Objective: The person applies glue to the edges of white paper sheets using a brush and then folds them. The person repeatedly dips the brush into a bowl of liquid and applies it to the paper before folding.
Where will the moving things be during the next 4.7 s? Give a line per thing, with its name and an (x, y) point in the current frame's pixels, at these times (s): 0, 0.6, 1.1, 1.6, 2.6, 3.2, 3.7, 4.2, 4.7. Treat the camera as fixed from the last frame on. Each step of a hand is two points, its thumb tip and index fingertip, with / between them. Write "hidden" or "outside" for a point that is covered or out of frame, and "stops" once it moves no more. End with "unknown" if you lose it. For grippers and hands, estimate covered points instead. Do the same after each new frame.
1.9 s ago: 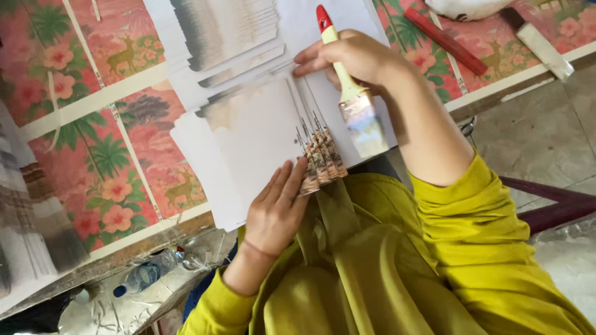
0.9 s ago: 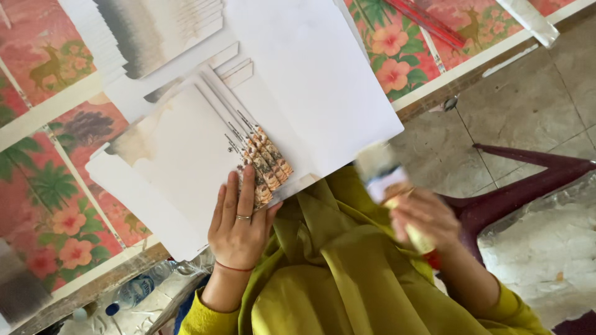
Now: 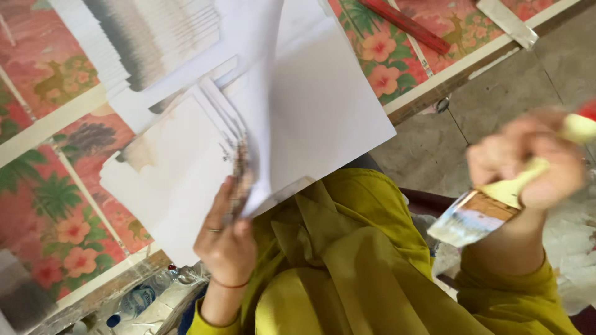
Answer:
paintbrush with yellow and red handle: (508, 191) (302, 163) (345, 162) (350, 146) (365, 202) (395, 190) (456, 176) (298, 168) (460, 142)
stack of folded floral envelopes: (186, 167) (137, 157) (194, 164) (228, 170) (192, 169) (199, 163) (202, 161) (159, 172) (184, 188)
white paper sheet: (261, 102) (246, 150) (273, 144) hidden hidden hidden hidden hidden hidden
white paper sheet: hidden hidden hidden hidden (291, 113) (291, 113) (311, 102) (253, 148) hidden
left hand: (247, 224)/(231, 188) (205, 244)/(200, 222) (231, 238)/(240, 228) (288, 212)/(290, 204) (279, 203)/(266, 187) (282, 199)/(267, 185) (276, 197)/(264, 185) (180, 249)/(171, 217) (248, 238)/(209, 247)
right hand: (536, 139)/(537, 129) (305, 173)/(297, 127) (325, 163)/(298, 143) (314, 124)/(292, 104) (357, 215)/(354, 210) (390, 204)/(388, 199) (466, 129)/(453, 133) (294, 170)/(285, 129) (506, 76)/(490, 87)

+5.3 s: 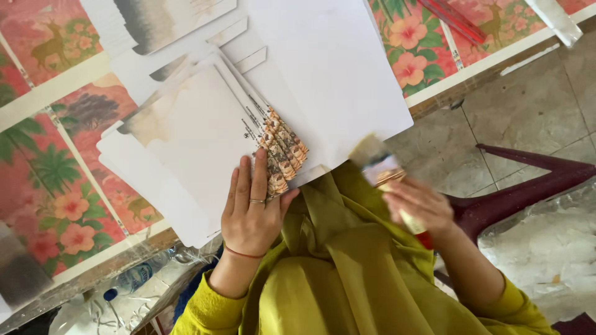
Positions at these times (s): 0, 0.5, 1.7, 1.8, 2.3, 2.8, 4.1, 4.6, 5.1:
paintbrush with yellow and red handle: (395, 191) (418, 183) (397, 176) (435, 174) (417, 186) (406, 204) (323, 154) (361, 163) (405, 62)
stack of folded floral envelopes: (203, 149) (209, 146) (247, 154) (256, 158) (194, 140) (202, 142) (180, 152) (234, 144) (234, 159)
white paper sheet: hidden hidden hidden hidden (310, 92) (310, 92) (264, 129) hidden hidden
left hand: (300, 187)/(272, 178) (302, 189)/(273, 171) (293, 212)/(306, 199) (303, 232)/(287, 198) (291, 186)/(264, 171) (294, 188)/(270, 170) (225, 202)/(241, 176) (292, 214)/(294, 194) (271, 248)/(213, 210)
right hand: (393, 207)/(392, 200) (412, 198)/(413, 191) (355, 151)/(336, 147) (406, 139)/(381, 113) (410, 209)/(413, 203) (404, 220)/(405, 214) (325, 162)/(315, 117) (320, 155)/(313, 144) (379, 2)/outside

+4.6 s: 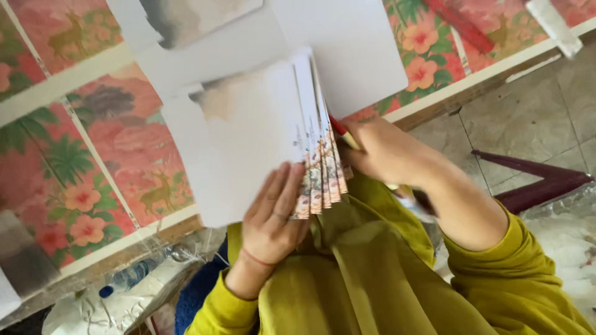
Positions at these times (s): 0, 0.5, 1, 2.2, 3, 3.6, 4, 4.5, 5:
paintbrush with yellow and red handle: (372, 163) (421, 68) (426, 181) (505, 196) (321, 152) (423, 165) (516, 137) (395, 197) (389, 197)
stack of folded floral envelopes: (256, 140) (257, 152) (212, 140) (195, 133) (171, 139) (6, 200) (65, 156) stops
white paper sheet: hidden hidden (331, 93) (325, 75) (265, 126) hidden hidden hidden hidden
left hand: (307, 210)/(308, 191) (287, 242)/(233, 203) (309, 183)/(279, 165) (264, 192)/(260, 151) (207, 218)/(210, 209) (98, 274)/(14, 325) (223, 176)/(194, 146) (335, 169)/(343, 138) (340, 168)/(346, 136)
right hand: (333, 154)/(326, 144) (399, 11)/(389, 3) (421, 197)/(421, 193) (568, 189)/(531, 183) (316, 157)/(310, 112) (395, 134)/(374, 119) (590, 88)/(543, 82) (392, 210)/(392, 205) (391, 213)/(388, 207)

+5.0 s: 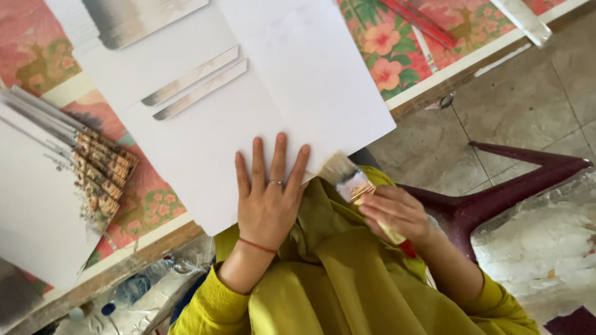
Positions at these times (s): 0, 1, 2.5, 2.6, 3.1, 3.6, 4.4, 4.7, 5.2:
paintbrush with yellow and red handle: (369, 201) (319, 159) (370, 208) (368, 198) (466, 188) (314, 154) (528, 139) (416, 189) (390, 205)
stack of folded floral envelopes: (265, 126) (263, 142) (207, 148) (207, 149) (207, 149) (210, 165) (152, 107) (193, 149) (202, 155)
white paper sheet: hidden hidden (306, 102) (306, 102) (325, 104) (262, 138) hidden hidden hidden
left hand: (309, 177)/(310, 146) (238, 179)/(237, 139) (297, 184)/(275, 168) (300, 185)/(274, 169) (298, 194)/(278, 192) (224, 210)/(236, 204) (243, 135)/(232, 151) (294, 183)/(267, 181) (300, 184)/(272, 172)
right hand: (372, 218)/(368, 211) (313, 157)/(304, 122) (377, 219)/(376, 217) (371, 212)/(369, 209) (486, 175)/(471, 180) (312, 158)/(304, 115) (585, 166)/(562, 155) (416, 206)/(425, 197) (389, 218)/(388, 214)

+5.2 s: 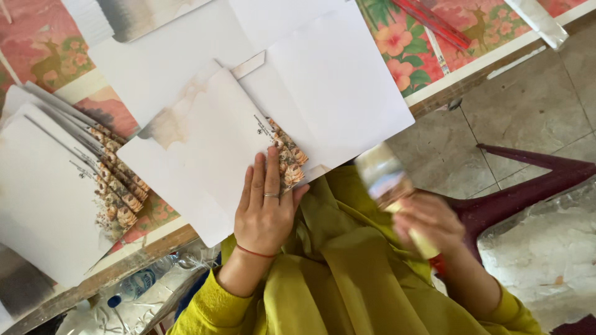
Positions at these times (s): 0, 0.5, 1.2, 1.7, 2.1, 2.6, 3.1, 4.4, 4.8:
paintbrush with yellow and red handle: (399, 205) (438, 180) (338, 155) (444, 159) (478, 165) (429, 179) (439, 179) (354, 159) (377, 85)
stack of folded floral envelopes: (212, 151) (215, 147) (224, 142) (257, 153) (202, 106) (232, 135) (237, 136) (255, 130) (271, 145)
white paper sheet: (317, 98) (330, 95) (284, 126) hidden hidden hidden hidden hidden hidden
white paper sheet: hidden hidden hidden hidden (343, 65) (343, 65) (343, 65) (316, 118) hidden
left hand: (311, 181)/(282, 169) (311, 186)/(285, 177) (263, 189)/(265, 173) (309, 221)/(305, 216) (288, 148)/(271, 136) (323, 170)/(297, 160) (322, 174)/(299, 160) (300, 197)/(293, 179) (303, 202)/(300, 202)
right hand: (397, 218)/(396, 214) (430, 193)/(433, 184) (331, 156)/(321, 111) (452, 95)/(430, 89) (499, 180)/(496, 173) (420, 195)/(418, 189) (431, 190)/(431, 182) (332, 152)/(327, 121) (334, 57)/(314, 53)

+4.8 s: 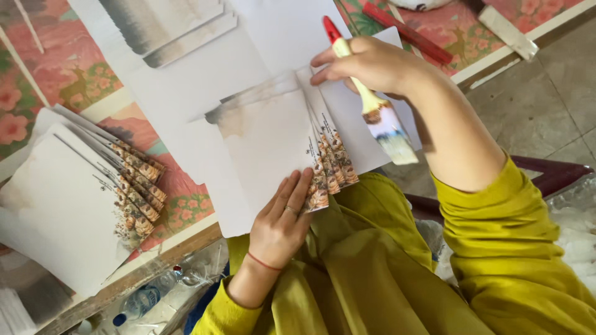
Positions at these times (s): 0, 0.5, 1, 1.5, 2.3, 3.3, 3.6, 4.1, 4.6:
paintbrush with yellow and red handle: (370, 98) (513, 143) (429, 175) (447, 175) (349, 152) (364, 299) (390, 274) (535, 111) outside
stack of folded floral envelopes: (277, 154) (239, 147) (226, 154) (219, 155) (208, 138) (77, 174) (66, 161) (76, 150) (76, 150)
white paper sheet: hidden (353, 97) (353, 97) (353, 97) (294, 133) hidden hidden hidden hidden
left hand: (308, 204)/(305, 205) (319, 190)/(296, 187) (322, 180)/(300, 172) (322, 183)/(303, 182) (248, 206)/(247, 196) (156, 195)/(122, 170) (151, 163)/(94, 134) (204, 36)/outside outside
right hand: (331, 74)/(313, 72) (574, 182)/(520, 148) (421, 193)/(422, 186) (443, 183)/(442, 178) (344, 152)/(337, 113) (266, 334)/outside (305, 304)/(288, 300) unknown

